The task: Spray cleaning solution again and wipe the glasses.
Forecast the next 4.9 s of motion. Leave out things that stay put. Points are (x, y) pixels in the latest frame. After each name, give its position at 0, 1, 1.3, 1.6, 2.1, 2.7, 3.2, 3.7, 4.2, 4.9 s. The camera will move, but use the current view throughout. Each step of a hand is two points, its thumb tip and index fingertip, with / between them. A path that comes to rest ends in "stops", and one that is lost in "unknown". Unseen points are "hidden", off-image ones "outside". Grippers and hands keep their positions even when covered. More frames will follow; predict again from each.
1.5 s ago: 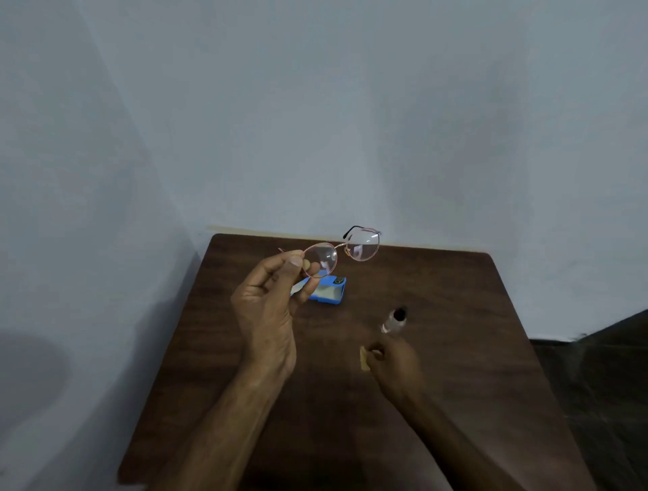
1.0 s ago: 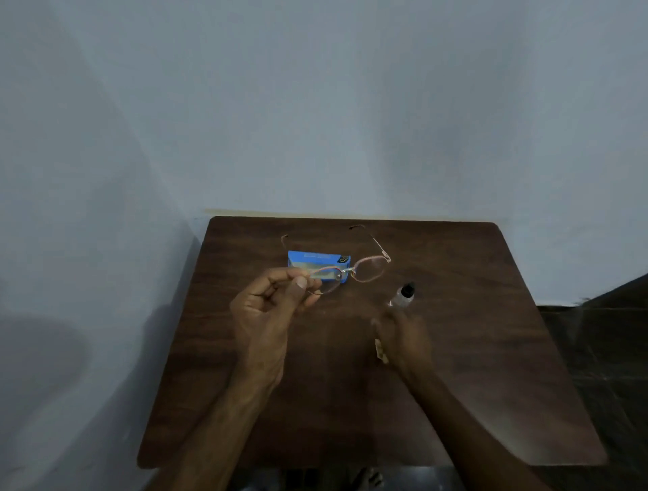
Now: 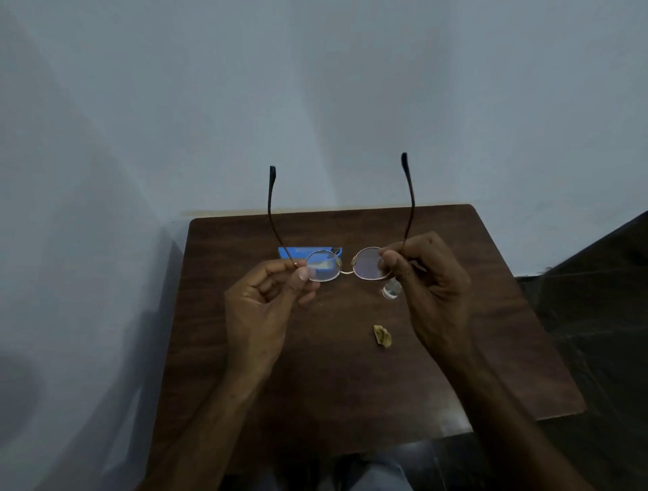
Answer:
thin metal-framed glasses: (346, 269) (350, 251) (353, 244) (347, 243) (337, 249) (331, 246) (340, 245) (346, 250) (354, 260) (356, 266)
clear spray bottle with black nozzle: (392, 289) (418, 272) (451, 259) (421, 252) (395, 251) (374, 266) (360, 263) (428, 284) (425, 281) (419, 286)
left hand: (302, 273)/(301, 262) (320, 262)/(314, 257) (321, 255)/(314, 249) (315, 255)/(305, 248) (306, 263)/(292, 251) (298, 263)/(285, 249) (305, 262)/(293, 249) (314, 262)/(305, 251) (324, 270)/(316, 258) (322, 274)/(315, 264)
right hand: (387, 253)/(386, 259) (414, 267)/(404, 259) (439, 237)/(406, 253) (400, 241)/(393, 200) (374, 253)/(366, 215) (354, 275)/(344, 232) (342, 270)/(336, 231) (421, 279)/(426, 266) (421, 283)/(423, 272) (393, 328)/(395, 333)

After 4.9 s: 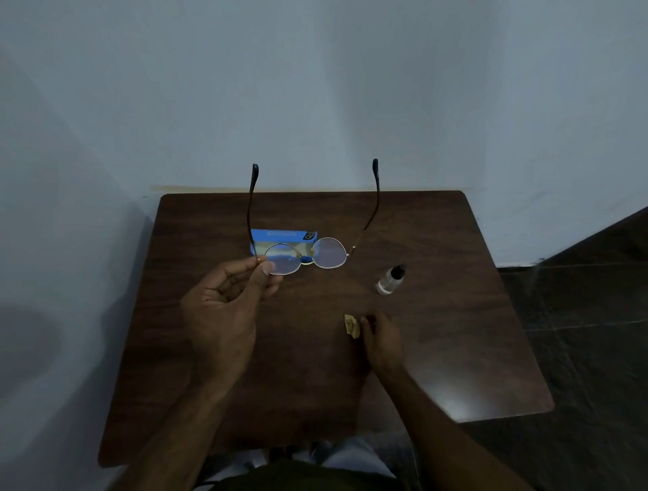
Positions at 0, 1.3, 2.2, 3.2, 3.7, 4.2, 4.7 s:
thin metal-framed glasses: (307, 260) (253, 271) (250, 262) (258, 232) (259, 221) (260, 228) (261, 230)
small yellow cloth: (351, 326) (275, 263) (282, 240) (237, 249) (248, 225) (240, 224) (243, 233)
left hand: (268, 268)/(261, 256) (224, 284)/(210, 270) (218, 278)/(210, 265) (225, 246)/(214, 232) (235, 249)/(225, 231) stops
right hand: (363, 320)/(364, 325) (289, 266)/(283, 264) (290, 245)/(283, 241) (244, 248)/(240, 244) (254, 228)/(246, 220) (249, 235)/(250, 218) (251, 237)/(246, 226)

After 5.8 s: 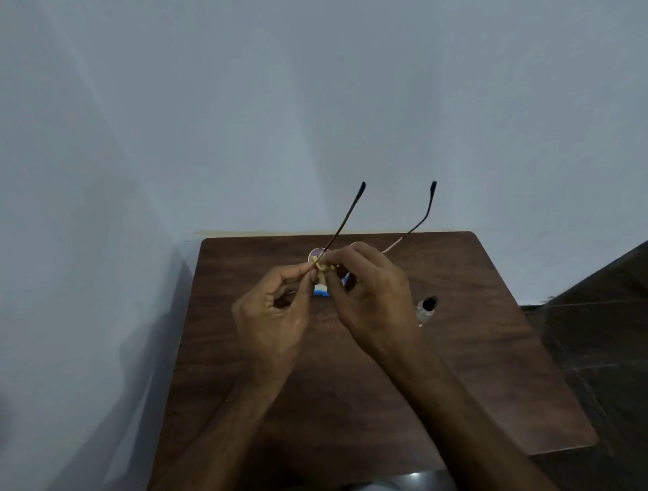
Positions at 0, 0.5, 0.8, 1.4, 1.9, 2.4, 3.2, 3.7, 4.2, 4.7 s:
small yellow cloth: (322, 267) (349, 253) (347, 250) (352, 243) (360, 247) (354, 251) (343, 255) (339, 257) (336, 261) (345, 256)
left hand: (312, 276)/(306, 260) (306, 268)/(297, 259) (310, 263)/(303, 255) (322, 272)/(314, 262) (320, 279)/(316, 269) (318, 272)/(311, 263) (307, 267)/(297, 260) (303, 267)/(292, 260) (305, 268)/(296, 263) (309, 268)/(297, 263)
right hand: (331, 268)/(325, 263) (361, 263)/(358, 256) (353, 259)/(353, 252) (360, 248)/(357, 247) (365, 248)/(365, 247) (359, 261)/(358, 259) (350, 267)/(349, 255) (342, 264)/(349, 234) (336, 270)/(342, 239) (352, 255)/(355, 226)

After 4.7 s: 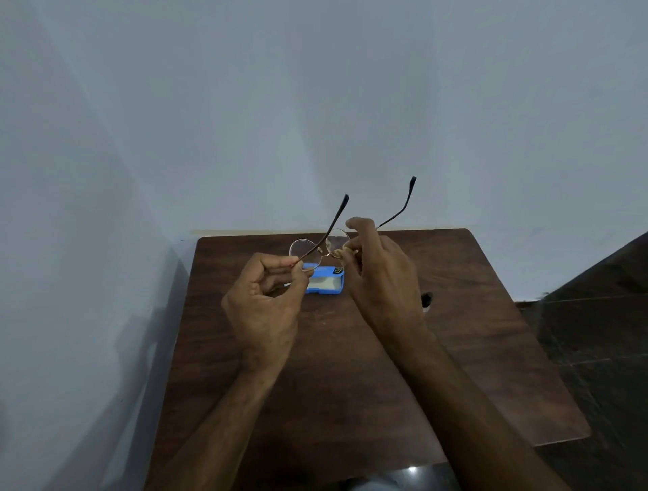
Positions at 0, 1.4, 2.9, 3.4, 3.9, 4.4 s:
thin metal-framed glasses: (325, 252) (337, 262) (338, 264) (346, 271) (348, 268) (359, 265)
small yellow cloth: (339, 253) (315, 255) (315, 259) (321, 271) (335, 265) (340, 252)
left hand: (303, 266)/(291, 261) (312, 279)/(308, 268) (312, 282)/(306, 264) (314, 289)/(308, 272) (317, 282)/(313, 267) (330, 285)/(328, 268)
right hand: (346, 252)/(348, 224) (318, 261)/(334, 228) (322, 262)/(336, 228) (331, 276)/(340, 241) (338, 268)/(345, 243) (353, 254)/(349, 247)

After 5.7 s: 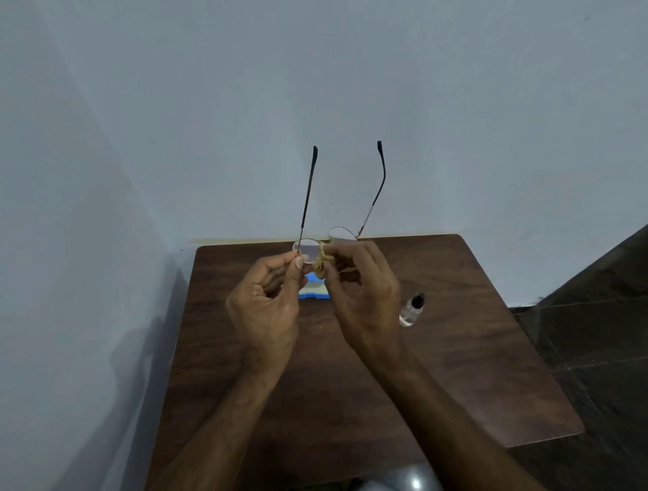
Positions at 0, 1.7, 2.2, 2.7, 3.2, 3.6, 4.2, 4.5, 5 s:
thin metal-framed glasses: (327, 249) (340, 249) (344, 248) (349, 248) (340, 244) (338, 246) (325, 250) (323, 248) (325, 260)
small yellow cloth: (322, 260) (324, 240) (327, 240) (331, 241) (336, 245) (356, 234) (338, 247) (334, 247) (337, 254)
left hand: (298, 263)/(290, 251) (315, 270)/(313, 257) unknown
right hand: (331, 262)/(331, 249) (335, 235)/(333, 219) unknown

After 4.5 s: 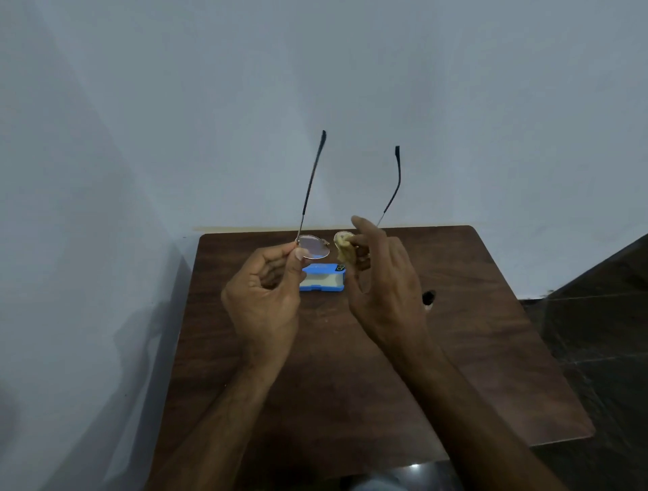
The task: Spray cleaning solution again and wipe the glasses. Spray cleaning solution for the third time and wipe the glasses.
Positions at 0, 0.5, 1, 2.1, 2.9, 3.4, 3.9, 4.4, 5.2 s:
thin metal-framed glasses: (332, 247) (334, 259) (333, 253) (332, 255) (344, 248) (343, 243) (340, 239) (341, 239) (368, 304)
small yellow cloth: (343, 245) (346, 252) (347, 244) (326, 250) (340, 250) (343, 237) (364, 236) (353, 243) (374, 341)
left hand: (299, 252)/(290, 241) (303, 262)/(305, 259) (299, 249)/(300, 251) (306, 251)/(313, 254) (314, 257)/(322, 257) (313, 257)/(322, 260) (307, 255)/(315, 257) (306, 259)/(315, 260) (339, 308)/(338, 304)
right hand: (349, 266)/(358, 219) (354, 264)/(357, 220) (354, 257)/(353, 229) (335, 257)/(330, 242) (346, 264)/(346, 248) (352, 248)/(352, 236) (368, 251)/(371, 235) (360, 254)/(363, 241) (379, 347)/(379, 343)

